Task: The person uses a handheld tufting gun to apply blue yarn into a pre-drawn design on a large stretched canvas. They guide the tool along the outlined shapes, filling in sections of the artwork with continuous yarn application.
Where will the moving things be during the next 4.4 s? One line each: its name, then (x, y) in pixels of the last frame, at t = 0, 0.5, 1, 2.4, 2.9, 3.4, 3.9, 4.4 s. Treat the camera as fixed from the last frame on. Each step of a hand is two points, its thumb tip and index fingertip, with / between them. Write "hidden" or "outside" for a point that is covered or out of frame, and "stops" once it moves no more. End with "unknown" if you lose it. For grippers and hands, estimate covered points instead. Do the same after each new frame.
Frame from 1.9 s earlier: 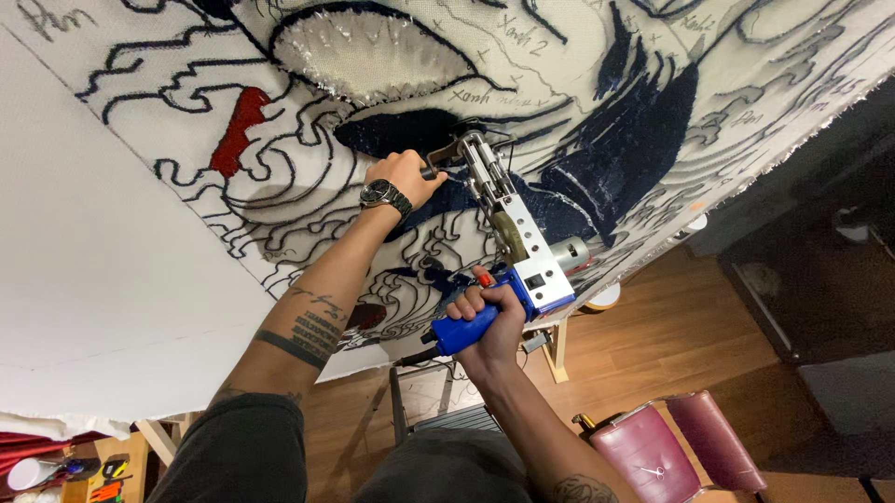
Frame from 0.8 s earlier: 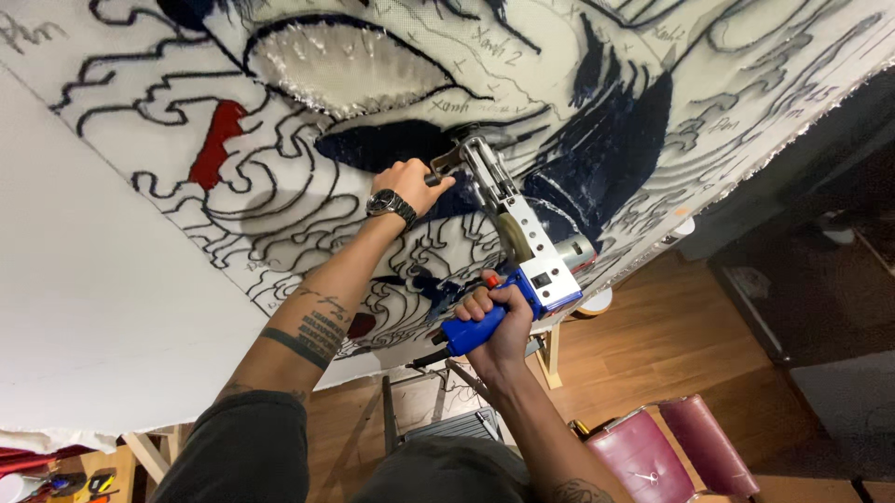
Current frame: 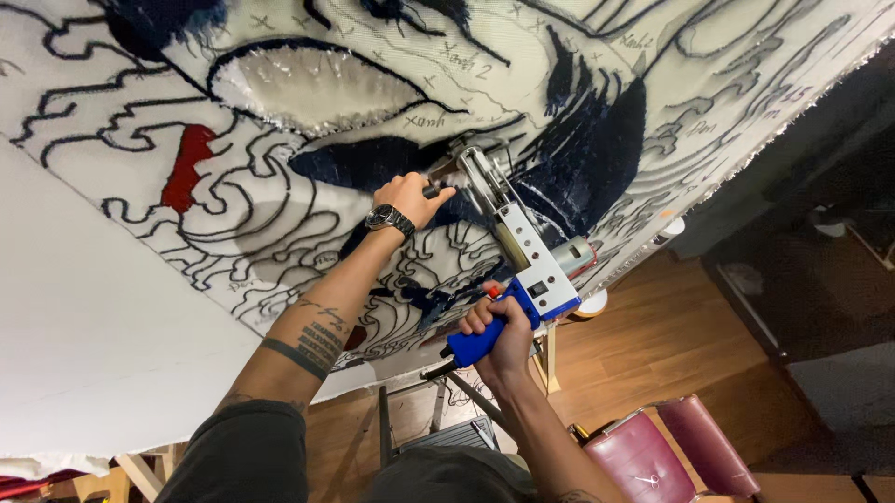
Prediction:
blue and silver tufting gun: (530, 258) (535, 258) (545, 256) (602, 291) (601, 286) (609, 293) (598, 293) (597, 287)
left hand: (449, 187)/(420, 209) (456, 194)/(428, 211) (460, 184)/(433, 203) (537, 250)/(537, 264) (484, 159)/(496, 173) (491, 180)/(495, 187) (542, 254)/(524, 239) (534, 250)/(537, 249)
right hand: (490, 306)/(489, 289) (496, 304)/(496, 308) (504, 303)/(501, 290) (576, 365)/(590, 382) (580, 357)/(572, 340) (591, 367)/(605, 376) (576, 360)/(570, 334) (580, 354)/(573, 327)

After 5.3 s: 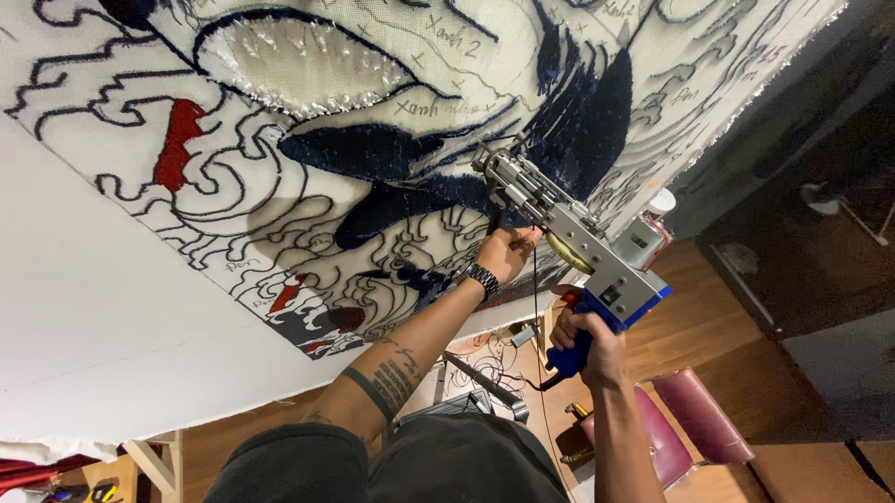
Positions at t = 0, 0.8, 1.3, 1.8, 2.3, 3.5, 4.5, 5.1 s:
blue and silver tufting gun: (585, 254) (574, 247) (576, 243) (574, 242) (570, 239) (543, 222) (550, 215) (580, 251)
left hand: (545, 235)/(536, 234) (491, 213)/(480, 202) (481, 212)/(472, 201) (479, 214)/(479, 206) (479, 209)/(480, 208) (444, 181)/(435, 175) (453, 172)/(444, 167) (521, 216)/(519, 210)
right hand: (569, 323)/(558, 292) (559, 317)/(545, 286) (559, 314)/(544, 282) (558, 314)/(539, 279) (556, 309)/(537, 274) (518, 279)/(504, 246) (524, 272)/(515, 249) (563, 314)/(557, 310)

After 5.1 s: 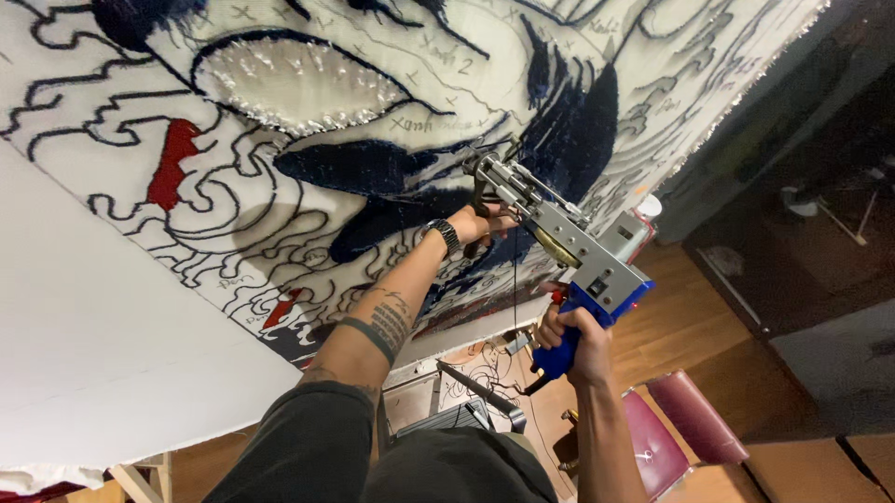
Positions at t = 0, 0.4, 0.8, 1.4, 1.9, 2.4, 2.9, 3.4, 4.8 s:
blue and silver tufting gun: (573, 254) (604, 265) (578, 250) (572, 235) (542, 224) (508, 239) (522, 233) stops
left hand: (513, 222)/(512, 216) (540, 230)/(535, 226) (500, 235)/(498, 236) (489, 223)/(483, 227) (471, 196)/(455, 207) (445, 189)/(435, 206) (438, 179)/(420, 194) (439, 177)/(419, 182) (441, 171)/(425, 187)
right hand: (560, 316)/(554, 312) (591, 340)/(571, 302) (573, 318)/(548, 282) (567, 296)/(544, 265) (530, 270)/(515, 266) (507, 288)/(512, 275) (495, 281)/(484, 260) stops

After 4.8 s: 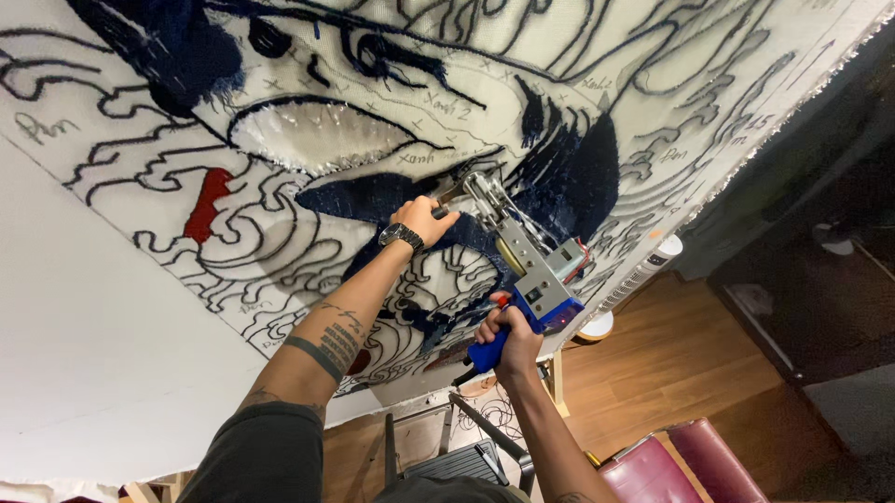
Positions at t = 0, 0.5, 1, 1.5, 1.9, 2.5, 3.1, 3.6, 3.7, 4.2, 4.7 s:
blue and silver tufting gun: (527, 270) (529, 269) (536, 267) (537, 261) (537, 261) (542, 257) (545, 255) (551, 250) (551, 250) (552, 250) (560, 250)
left hand: (450, 212)/(435, 227) (452, 211)/(435, 224) (457, 214)/(440, 227) (458, 208)/(439, 222) (460, 209)/(442, 221) (464, 202)/(443, 218) (469, 205)/(449, 220) (472, 204)/(451, 217) (469, 201)/(452, 217) (471, 201)/(451, 214) (480, 197)/(455, 212)
right hand: (493, 317)/(488, 302) (498, 315)/(493, 298) (506, 315)/(501, 292) (507, 311)/(502, 289) (507, 310)/(501, 288) (514, 306)/(505, 281) (520, 305)/(511, 278) (523, 301)/(516, 281) (524, 301)/(516, 276) (526, 302)/(518, 280) (535, 300)/(523, 274)

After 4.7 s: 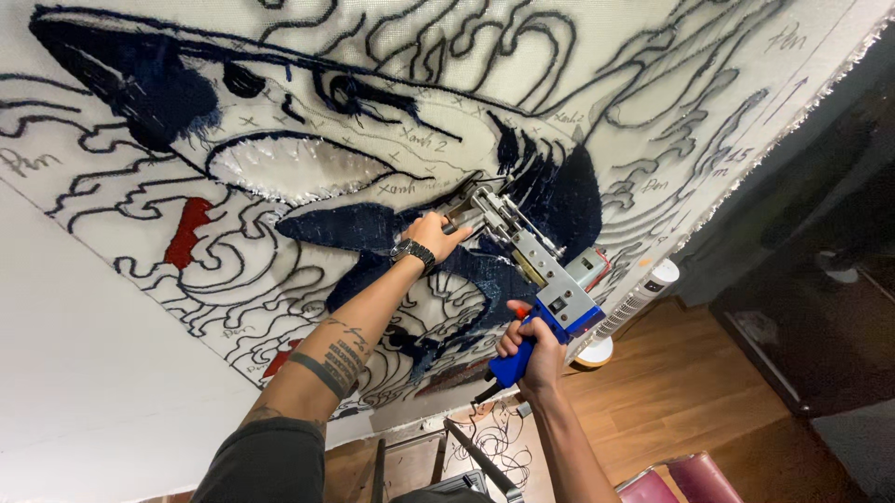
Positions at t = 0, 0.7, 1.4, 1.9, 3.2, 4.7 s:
blue and silver tufting gun: (545, 279) (549, 276) (555, 274) (553, 274) (604, 320) (525, 321)
left hand: (467, 225)/(442, 240) (468, 226)/(446, 241) (475, 225)/(453, 240) (475, 221)/(451, 237) (533, 285)/(532, 292) (441, 297)/(442, 294)
right hand: (518, 331)/(508, 303) (519, 328)/(510, 299) (527, 327)/(518, 300) (527, 325)/(521, 301) (598, 397)/(602, 399) (509, 382)/(494, 351)

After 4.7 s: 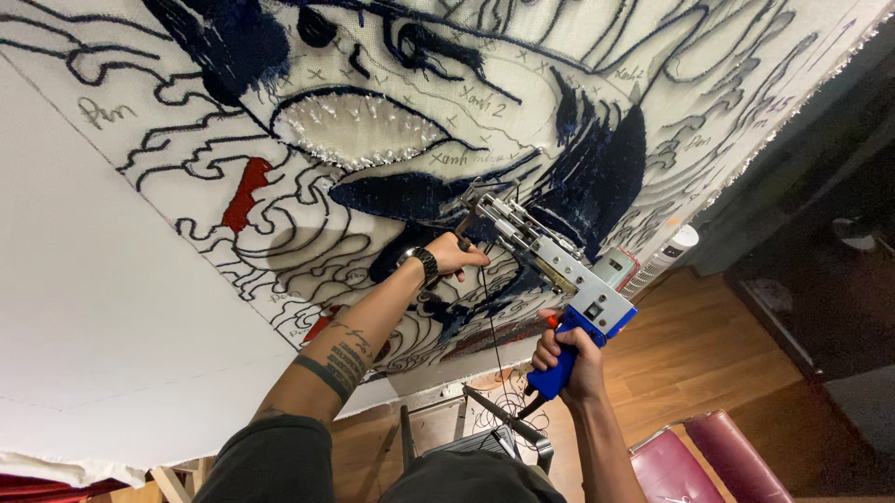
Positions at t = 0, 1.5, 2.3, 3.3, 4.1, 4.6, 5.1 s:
blue and silver tufting gun: (569, 282) (528, 266) (533, 261) (533, 260) (538, 258) (535, 258) (541, 251)
left hand: (482, 261)/(480, 258) (457, 234)/(452, 233) (458, 230)/(449, 233) (464, 228)/(439, 224) (476, 229)/(448, 224) (479, 227)/(460, 227) (479, 226)/(461, 226)
right hand: (558, 339)/(541, 310) (499, 309)/(490, 291) (511, 301)/(502, 283) (510, 301)/(502, 286) (515, 301)/(505, 283) (508, 303)/(502, 285) (516, 298)/(509, 282)

